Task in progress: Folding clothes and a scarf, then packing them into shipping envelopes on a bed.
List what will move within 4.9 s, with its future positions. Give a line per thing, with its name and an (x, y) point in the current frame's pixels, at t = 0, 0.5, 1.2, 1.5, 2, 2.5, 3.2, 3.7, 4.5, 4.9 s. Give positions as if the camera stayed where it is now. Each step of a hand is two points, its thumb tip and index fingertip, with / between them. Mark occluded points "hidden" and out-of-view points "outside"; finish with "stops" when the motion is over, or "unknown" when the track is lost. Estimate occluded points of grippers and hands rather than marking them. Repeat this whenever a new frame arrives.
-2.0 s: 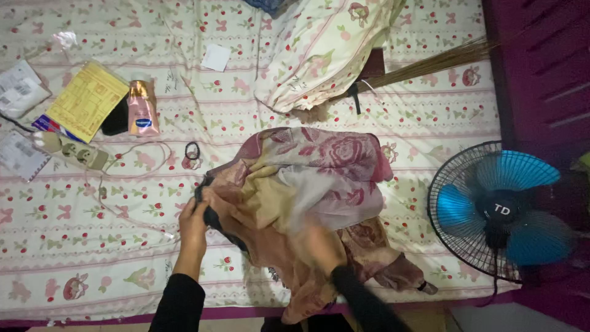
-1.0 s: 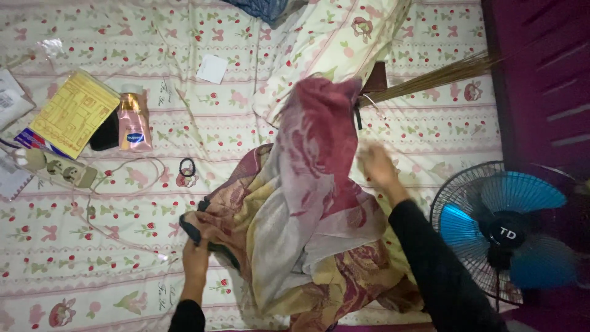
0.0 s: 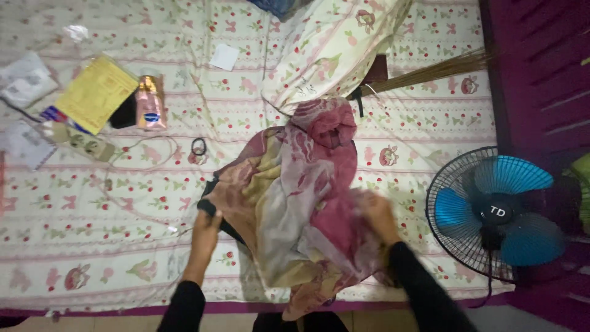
rose-patterned scarf: (295, 207) (296, 198) (295, 190) (294, 191) (312, 197) (333, 197) (360, 80) (305, 226) (305, 28) (310, 212)
left hand: (219, 211)/(217, 208) (93, 169)/(100, 157) (190, 163)/(186, 159) (242, 228)/(231, 225) (202, 183)/(209, 175) (150, 119)/(160, 102) outside (136, 264)/(151, 264) outside (114, 264)/(122, 250)
right hand: (357, 206)/(365, 199) (485, 220)/(492, 224) (339, 201)/(340, 191) (330, 205)/(333, 197) (413, 183)/(398, 194) (537, 141)/(509, 148) outside (492, 266)/(484, 249) unknown

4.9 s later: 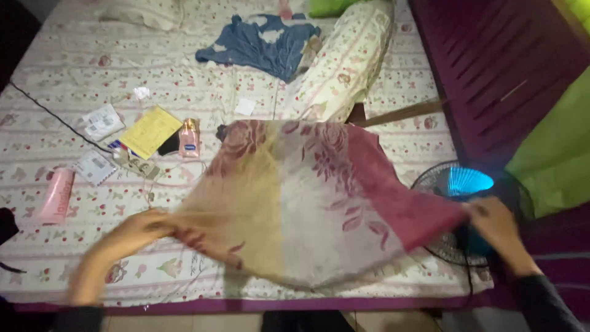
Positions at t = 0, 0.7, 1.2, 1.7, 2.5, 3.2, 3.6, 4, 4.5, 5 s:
rose-patterned scarf: (304, 198) (301, 174) (298, 173) (294, 161) (292, 38) (302, 205) (299, 199) (298, 199) (306, 167) (442, 183)
left hand: (169, 230)/(173, 224) (324, 182)/(329, 180) (317, 190)/(325, 185) (216, 122)/(219, 117) outside (237, 190)/(240, 186) (266, 248)/(269, 231) (271, 249)/(275, 235) (259, 182)/(263, 171) (386, 103)/(400, 92)
right hand: (466, 204)/(470, 205) (334, 178)/(330, 165) (331, 211)/(335, 187) (377, 182)/(374, 166) outside (365, 192)/(365, 190) (354, 235)/(347, 221) (354, 237)/(341, 221) (368, 182)/(368, 168) outside

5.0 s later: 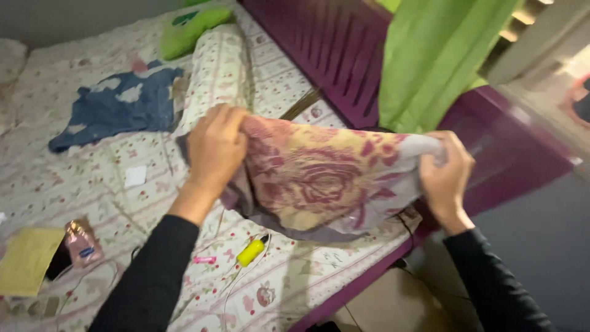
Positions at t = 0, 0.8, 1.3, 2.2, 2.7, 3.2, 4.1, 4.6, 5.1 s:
rose-patterned scarf: (318, 175) (505, 162) (536, 138) (485, 156) (494, 148) (496, 146) (433, 167) (433, 167) hidden
left hand: (239, 131)/(243, 117) (484, 47)/(489, 42) (532, 28)/(548, 2) (513, 108)/(502, 88) (495, 138)/(509, 122) (471, 151)/(475, 142) (251, 260)/(247, 246) (216, 292)/(216, 280) (230, 288)/(230, 277)
right hand: (430, 152)/(429, 138) outside outside (543, 131)/(540, 128) (572, 152)/(584, 146) (535, 154)/(545, 151) (332, 215)/(338, 212) (300, 243)/(298, 240) (269, 253)/(263, 248)

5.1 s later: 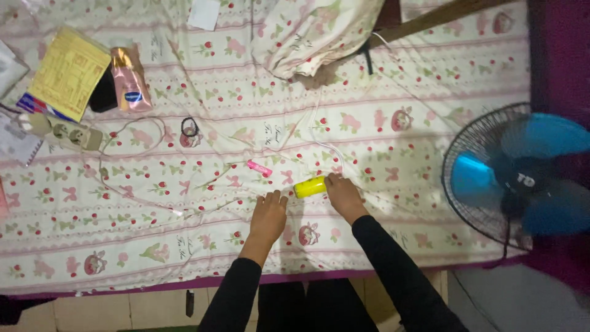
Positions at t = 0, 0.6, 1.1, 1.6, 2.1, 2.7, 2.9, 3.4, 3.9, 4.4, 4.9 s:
yellow spray bottle with black cap: (311, 187) (301, 186) (286, 199) (286, 198) (259, 200) outside outside outside outside outside outside
left hand: (279, 211)/(283, 199) (270, 216)/(271, 205) (275, 221)/(269, 199) (271, 231)/(269, 215) (233, 254)/(231, 245) outside outside outside outside outside outside
right hand: (333, 189)/(328, 180) (315, 185)/(316, 178) (295, 203)/(295, 200) (293, 212)/(287, 192) (256, 205)/(255, 187) outside outside outside outside outside outside

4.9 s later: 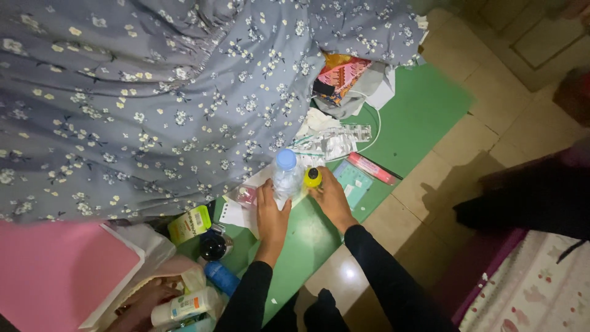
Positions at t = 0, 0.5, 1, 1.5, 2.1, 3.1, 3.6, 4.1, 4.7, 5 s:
yellow spray bottle with black cap: (313, 178) (310, 163) stops
round jar with black lid: (214, 246) (214, 246) (214, 246) (228, 228) (229, 226) (226, 233) stops
blue cylindrical bottle: (222, 278) (222, 278) (222, 278) (222, 278) (218, 269) (197, 269) stops
lime-green medicine box: (189, 224) (189, 224) (189, 224) (189, 224) (189, 224) (174, 232) (178, 216) (176, 220) (166, 221) (161, 220)
small pink perfume bottle: (245, 196) (245, 196) (245, 196) (245, 196) (245, 196) (245, 196) (245, 196) (247, 199) (199, 215) (194, 219)
left hand: (290, 199)/(270, 179) (291, 207)/(278, 191) (226, 278)/(229, 265) (216, 250)/(209, 244) (224, 249)/(211, 239) (176, 245)/(158, 229) (170, 222)/(164, 224) (178, 215)/(160, 214) (167, 214)/(160, 217) (165, 213)/(156, 218)
right hand: (310, 190)/(316, 169) (308, 180)/(319, 156) (238, 253)/(229, 222) (231, 240)/(229, 213) (231, 240)/(230, 211) (178, 223)/(171, 222) (209, 205)/(201, 199) (253, 197)/(246, 180) (210, 212)/(190, 207) (209, 219)/(186, 212)

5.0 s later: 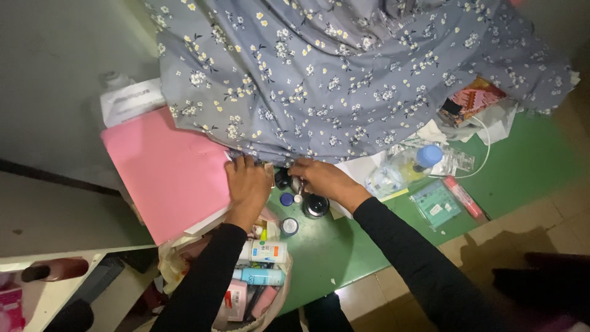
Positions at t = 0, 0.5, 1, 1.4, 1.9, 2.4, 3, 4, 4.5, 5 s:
left hand: (270, 167)/(258, 168) (319, 184)/(320, 177) (446, 270)/(454, 267) outside outside outside outside outside outside outside
right hand: (307, 188)/(290, 174) (333, 190)/(338, 184) (457, 279)/(464, 278) outside outside outside outside outside outside outside

